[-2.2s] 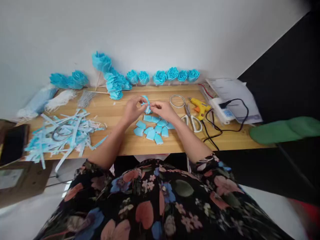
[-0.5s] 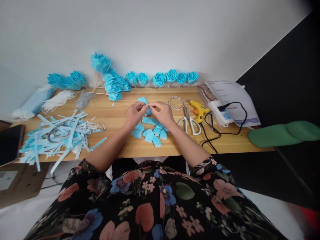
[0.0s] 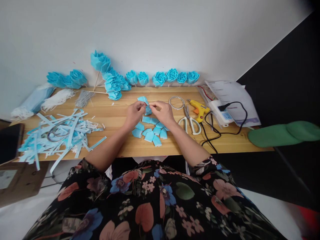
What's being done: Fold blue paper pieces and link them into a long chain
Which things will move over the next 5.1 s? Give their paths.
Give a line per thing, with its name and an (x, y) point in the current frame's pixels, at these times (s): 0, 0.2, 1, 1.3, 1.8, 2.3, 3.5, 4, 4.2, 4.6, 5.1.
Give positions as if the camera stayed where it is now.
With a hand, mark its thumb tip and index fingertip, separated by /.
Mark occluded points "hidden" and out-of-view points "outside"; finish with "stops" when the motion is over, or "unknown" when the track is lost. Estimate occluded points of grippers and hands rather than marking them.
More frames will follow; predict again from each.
right hand: (151, 106)/(147, 106) (151, 106)/(147, 106) (151, 106)/(147, 106) (151, 106)/(148, 105) (151, 106)/(147, 106) (150, 106)/(147, 107) (151, 105)/(154, 110) (154, 102)/(153, 99) (151, 106)/(149, 107) stops

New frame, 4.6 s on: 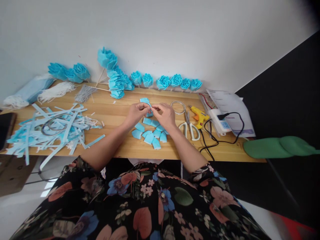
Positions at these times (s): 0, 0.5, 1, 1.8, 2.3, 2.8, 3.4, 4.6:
small folded blue paper piece: (150, 108) (151, 109) (151, 110) (150, 102) (150, 100) (152, 102) (154, 105) (155, 99)
small white backing strip: hidden hidden hidden (169, 96) (88, 103) hidden hidden hidden
left hand: (151, 109)/(150, 111) (151, 109)/(150, 111) (150, 110)/(150, 112) (146, 106)/(146, 108) (146, 104)/(146, 107) (142, 101)/(144, 105) (150, 108)/(150, 109) (135, 99)/(135, 99)
right hand: (151, 108)/(150, 109) (152, 108)/(150, 109) (153, 110)/(149, 110) (172, 95)/(167, 97) (91, 106)/(87, 104) (113, 87)/(109, 89) (153, 96)/(152, 99) (156, 99)/(159, 99)

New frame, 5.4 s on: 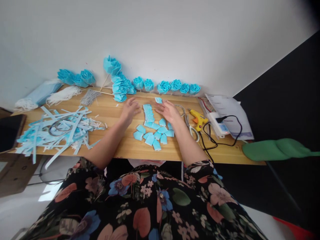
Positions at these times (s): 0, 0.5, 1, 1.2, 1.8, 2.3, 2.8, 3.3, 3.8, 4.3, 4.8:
long chain of blue paper pieces: (149, 113) (146, 111) (139, 103) (137, 102) (138, 102) (138, 102) (142, 101) stops
small folded blue paper piece: (158, 101) (157, 102) (154, 104) (150, 108) (145, 112) (145, 112) (149, 109) (150, 108) (150, 106) (150, 109) (149, 110)
left hand: (138, 103)/(136, 98) (143, 104)/(144, 104) (134, 97)/(140, 98) (130, 95)/(138, 97) (130, 90)/(137, 96) (130, 90)/(138, 95) (135, 92)/(144, 99) (149, 109)/(148, 100) stops
right hand: (161, 101)/(163, 102) (159, 103)/(161, 103) (158, 101)/(157, 103) (154, 104)/(154, 107) (149, 108)/(149, 109) (148, 109)/(149, 109) (152, 106)/(153, 105) (152, 104)/(154, 102) (155, 101)/(153, 99) (150, 107)/(150, 99) (153, 104)/(151, 100)

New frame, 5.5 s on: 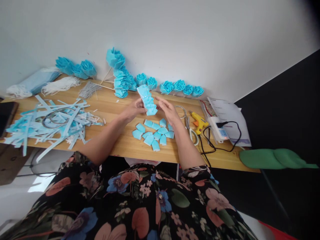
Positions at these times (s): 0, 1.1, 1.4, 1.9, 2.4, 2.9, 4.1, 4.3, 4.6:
long chain of blue paper pieces: (147, 99) (150, 103) (151, 103) (151, 104) (151, 106) (153, 107) (151, 111) stops
small folded blue paper piece: (151, 111) (153, 116) (153, 116) (154, 117) (153, 118) (152, 119) (151, 121) stops
right hand: (158, 101)/(154, 97) (152, 108)/(152, 96) stops

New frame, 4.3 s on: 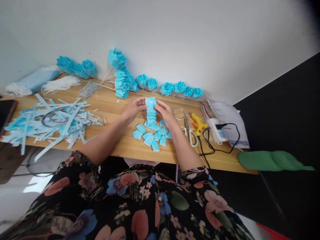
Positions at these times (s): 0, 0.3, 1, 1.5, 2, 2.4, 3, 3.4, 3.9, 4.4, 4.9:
long chain of blue paper pieces: (151, 111) (152, 111) (152, 110) (149, 110) (152, 111) (150, 109) (151, 108) (151, 107) (151, 107) (153, 103) (148, 99)
small folded blue paper piece: (151, 122) (151, 123) (151, 120) (148, 122) (151, 121) (150, 119) (150, 119) (150, 117) (151, 118) (153, 114) (150, 110)
small folded blue paper piece: (147, 125) (147, 125) (147, 125) (147, 125) (147, 125) (147, 125) (147, 125) (147, 122) (148, 122) (150, 120) (148, 116)
small folded blue paper piece: (155, 127) (155, 127) (155, 127) (155, 127) (155, 127) (155, 127) (155, 127) (154, 126) (155, 126) (157, 122) (156, 118)

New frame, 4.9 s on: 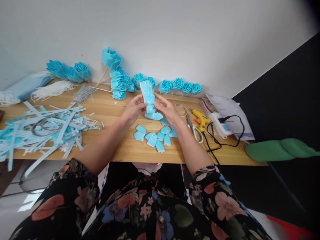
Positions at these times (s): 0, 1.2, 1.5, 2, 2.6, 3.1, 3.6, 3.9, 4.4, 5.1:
long chain of blue paper pieces: (149, 97) (144, 102) (141, 98) (149, 103) (151, 111) stops
small folded blue paper piece: (150, 109) (149, 107) (148, 103) hidden hidden hidden hidden hidden hidden hidden
small folded blue paper piece: (149, 115) (148, 115) (147, 110) (161, 100) (153, 99) (151, 104) (150, 104) (146, 105) (140, 106) (131, 107)
small folded blue paper piece: (158, 116) (155, 112) (153, 108) (171, 98) (165, 100) (157, 102) (161, 102) (159, 103) (152, 104) (154, 106)
left hand: (150, 104)/(148, 96) (147, 108)/(146, 101) (145, 103)/(143, 96) (146, 108)/(147, 109) (144, 94)/(148, 106) (152, 105)/(149, 106) (149, 101)/(146, 105) (131, 93)/(130, 99) (151, 105)/(148, 108) (155, 109)/(151, 113)
right hand: (154, 103)/(152, 94) (157, 103)/(155, 98) (154, 103)/(153, 97) (166, 99)/(166, 91) (159, 101)/(157, 95) (162, 96)/(157, 92) (159, 99)/(158, 95) (159, 100)/(157, 96) (154, 102)/(152, 99) (153, 103)/(155, 107)

